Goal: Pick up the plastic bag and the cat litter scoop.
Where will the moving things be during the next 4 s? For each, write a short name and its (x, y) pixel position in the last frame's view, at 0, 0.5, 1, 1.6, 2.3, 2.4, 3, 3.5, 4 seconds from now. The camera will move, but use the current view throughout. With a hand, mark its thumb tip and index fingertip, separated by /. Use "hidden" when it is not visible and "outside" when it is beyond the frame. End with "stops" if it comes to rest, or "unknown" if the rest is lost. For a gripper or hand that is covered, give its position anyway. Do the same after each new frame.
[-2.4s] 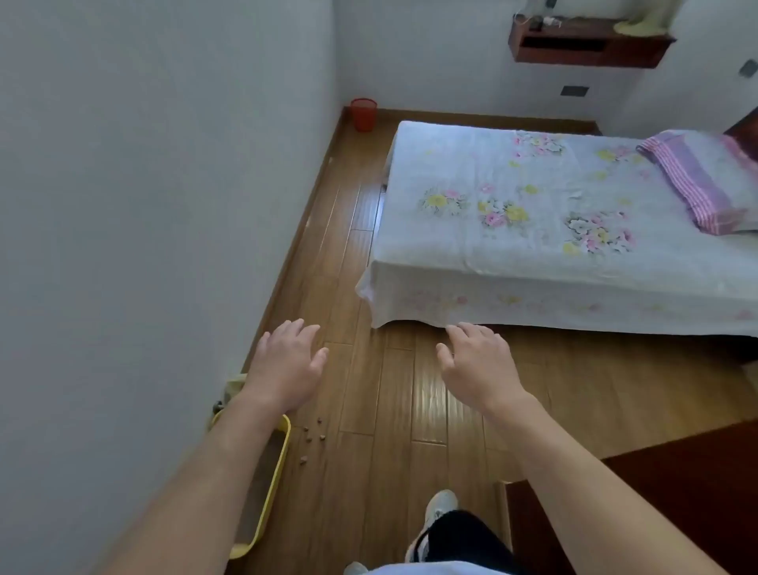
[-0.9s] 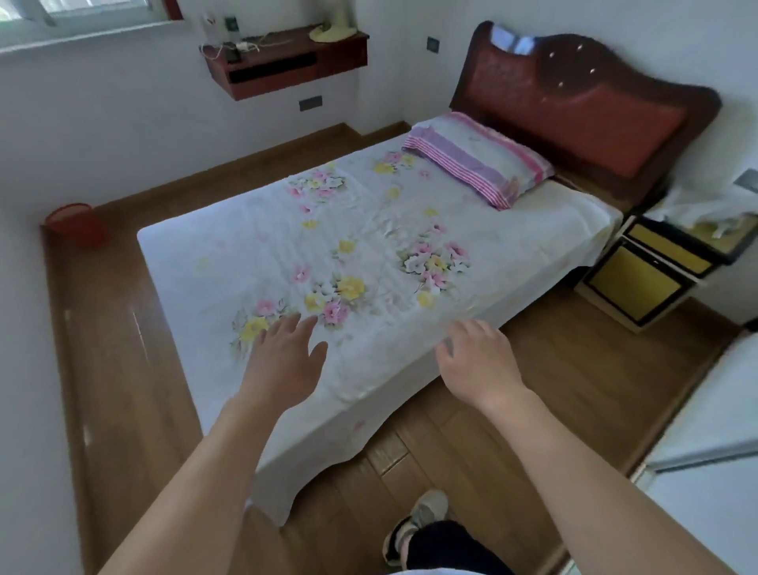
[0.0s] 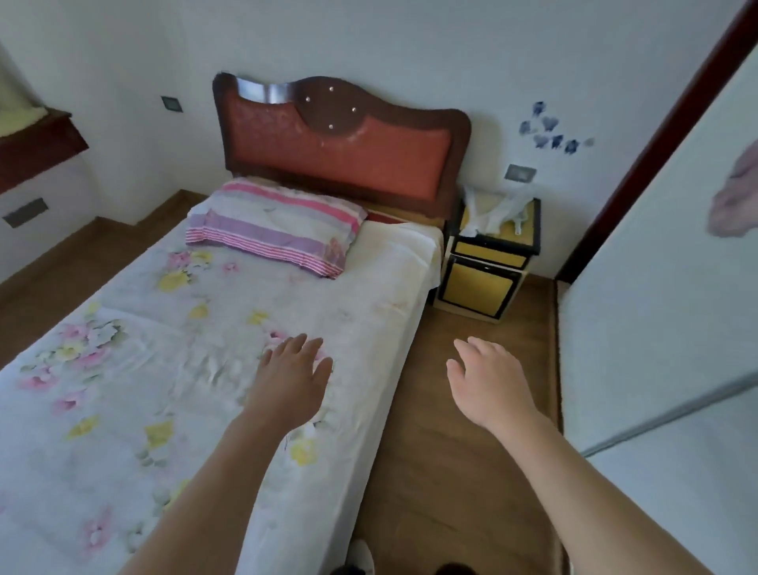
clear plastic bag with smiley face: (491, 209) (491, 209) (491, 209) (491, 209) (491, 209) (491, 209) (491, 204) (498, 180) (513, 148)
light blue litter scoop: (519, 219) (519, 219) (519, 219) (519, 219) (519, 219) (519, 219) (518, 215) (539, 199) (565, 164)
left hand: (327, 355)/(320, 338) (423, 253)/(416, 239) (462, 188)/(453, 182) (498, 152)/(493, 149) (490, 198)/(477, 199) (488, 204)/(472, 204) (477, 214)/(476, 209) (486, 189)/(484, 187) (504, 160)/(504, 158)
right hand: (452, 355)/(455, 336) (511, 277)/(519, 271) (538, 206)/(542, 204) (555, 170)/(562, 170) (525, 208)/(528, 215) (520, 213)/(524, 221) (513, 224)/(517, 226) (537, 211)/(538, 210) (562, 178)/(566, 180)

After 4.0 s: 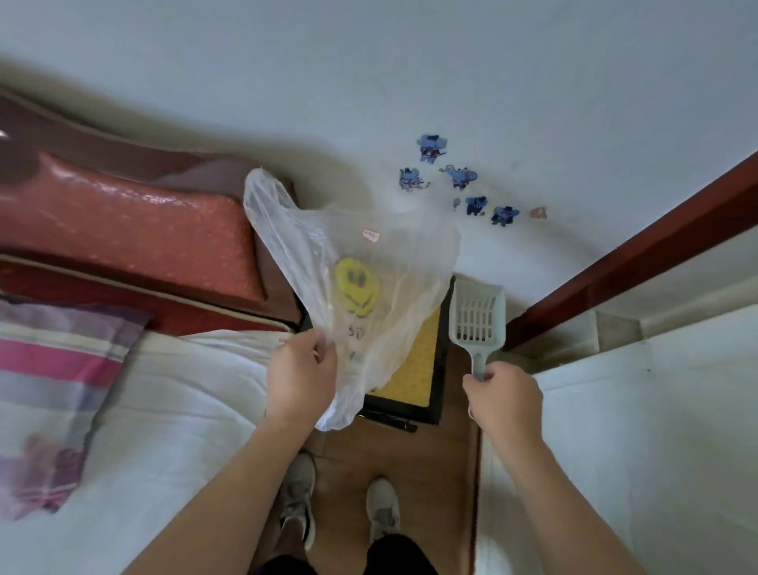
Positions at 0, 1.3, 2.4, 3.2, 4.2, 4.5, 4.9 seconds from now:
light blue litter scoop: (477, 325) outside hidden hidden hidden hidden hidden
right hand: (468, 375)/(473, 392) outside unknown

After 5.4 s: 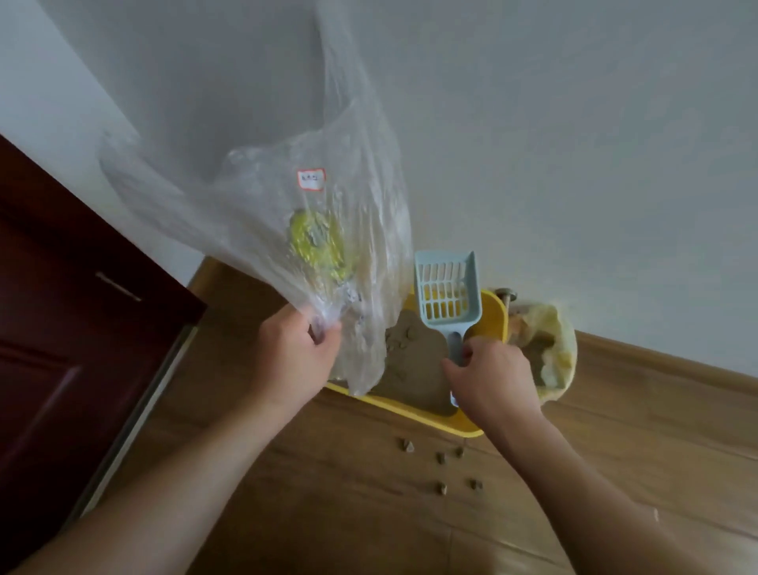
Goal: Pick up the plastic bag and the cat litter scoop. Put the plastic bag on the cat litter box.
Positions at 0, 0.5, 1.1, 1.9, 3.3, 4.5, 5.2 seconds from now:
clear plastic bag with smiley face: (310, 231) (361, 285) (374, 288) (367, 296) (316, 378) (318, 455) (303, 452)
light blue litter scoop: (449, 301) (435, 340) (444, 353) (431, 383) stops
left hand: (338, 325)/(314, 347) (358, 347)/(341, 358) (366, 343)/(352, 356) (355, 363)/(336, 379) (284, 434)/(277, 436) (327, 473)/(329, 423) (298, 467)/(299, 435)
right hand: (452, 354)/(459, 367) (430, 374)/(435, 376) (441, 379)/(448, 375) (408, 345)/(418, 335) (339, 423)/(329, 373) (322, 462)/(343, 464) (338, 495)/(334, 450)

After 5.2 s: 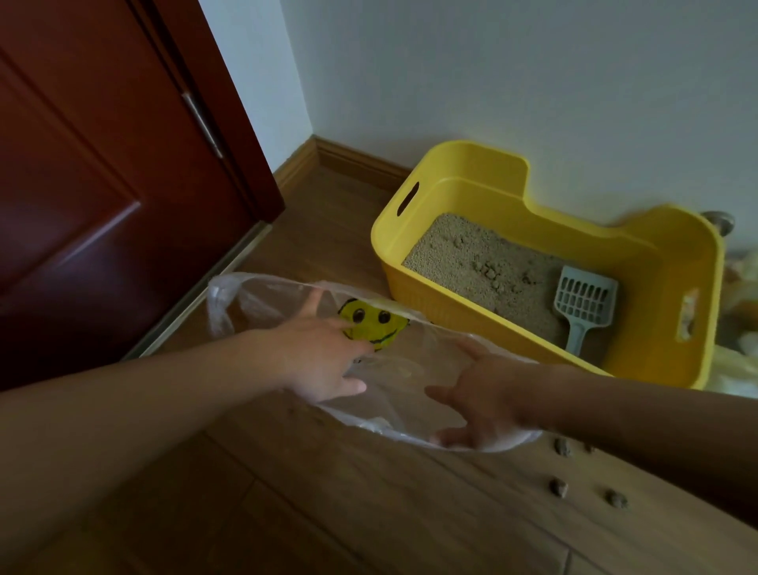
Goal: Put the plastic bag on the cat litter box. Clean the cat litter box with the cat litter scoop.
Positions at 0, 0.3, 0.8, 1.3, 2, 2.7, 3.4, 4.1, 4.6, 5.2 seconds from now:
clear plastic bag with smiley face: (381, 365) (410, 386) (429, 422) (402, 415) (422, 408) (440, 428) (460, 420) (462, 404) (465, 405) (472, 413)
light blue litter scoop: (584, 305) (584, 305) (584, 305) (584, 305) (584, 305) (584, 305) (584, 305) (584, 305) (591, 293) (565, 287)
left hand: (374, 378)/(377, 346) (358, 403)/(370, 322) (403, 401)/(423, 369) (374, 405)/(412, 371) (372, 415)/(392, 343) (402, 354)/(430, 342) (462, 359)/(469, 312) (447, 327)/(464, 297) (443, 334)/(463, 306) (456, 312)/(475, 281)
right hand: (427, 432)/(420, 379) (480, 487)/(450, 388) (461, 418)/(452, 351) (429, 438)/(426, 351) (461, 474)/(455, 352) (474, 474)/(477, 342) (525, 325)/(527, 317) (551, 322)/(568, 317) (568, 340)/(571, 333) (586, 329)/(582, 318)

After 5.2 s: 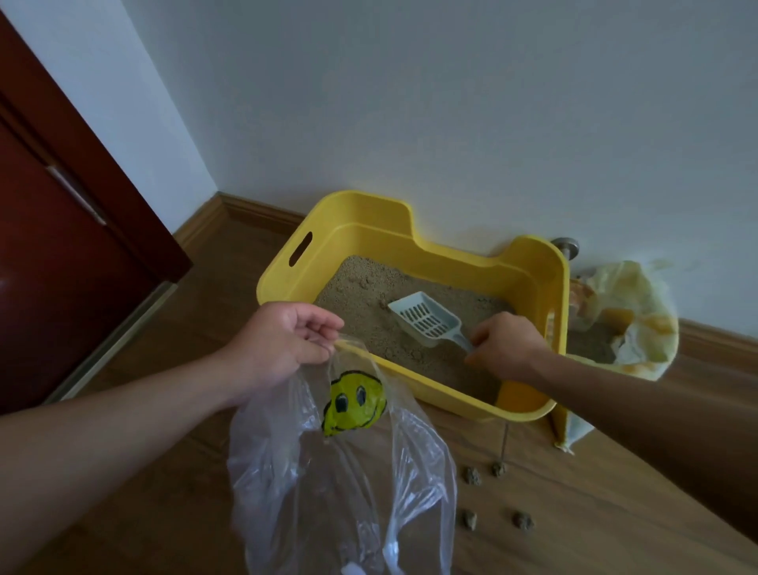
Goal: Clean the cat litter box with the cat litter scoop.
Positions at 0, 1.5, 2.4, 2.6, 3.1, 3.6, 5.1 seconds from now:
clear plastic bag with smiley face: (346, 462) (339, 421) (334, 434) (334, 438) (329, 450) (327, 473) (328, 467)
light blue litter scoop: (430, 321) (366, 334) (382, 321) (387, 321) (399, 320) (378, 403) (343, 416)
left hand: (328, 359)/(341, 327) (317, 350)/(328, 322) (311, 356)/(323, 327) (309, 357)/(321, 327) (305, 359)/(317, 329) (304, 359)/(321, 330) (298, 356)/(316, 327)
right hand: (469, 356)/(467, 345) (406, 343)/(405, 348) (439, 335)/(429, 337) (450, 333)/(441, 340) (459, 330)/(446, 325) (452, 399)/(438, 395) (426, 395)/(403, 400)

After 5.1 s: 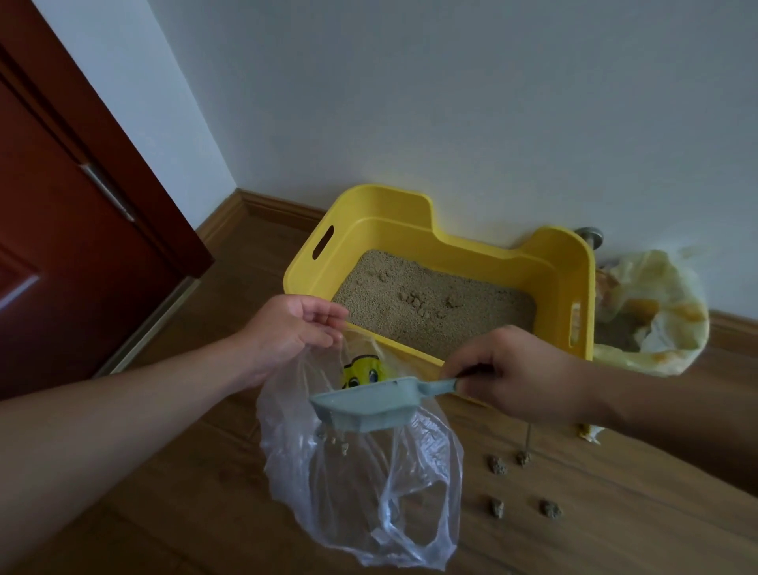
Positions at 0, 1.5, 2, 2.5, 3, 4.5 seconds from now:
clear plastic bag with smiley face: (361, 453) (372, 406) (371, 395) (366, 385) stops
light blue litter scoop: (377, 403) (497, 321) (444, 311) (394, 293) (380, 288) (371, 293)
left hand: (329, 346)/(346, 318) (364, 325)/(379, 300) stops
right hand: (459, 381)/(437, 387) (529, 312)/(538, 319) (478, 305)/(478, 313) (433, 292)/(420, 297) (417, 293)/(403, 295) (413, 304)/(399, 297)

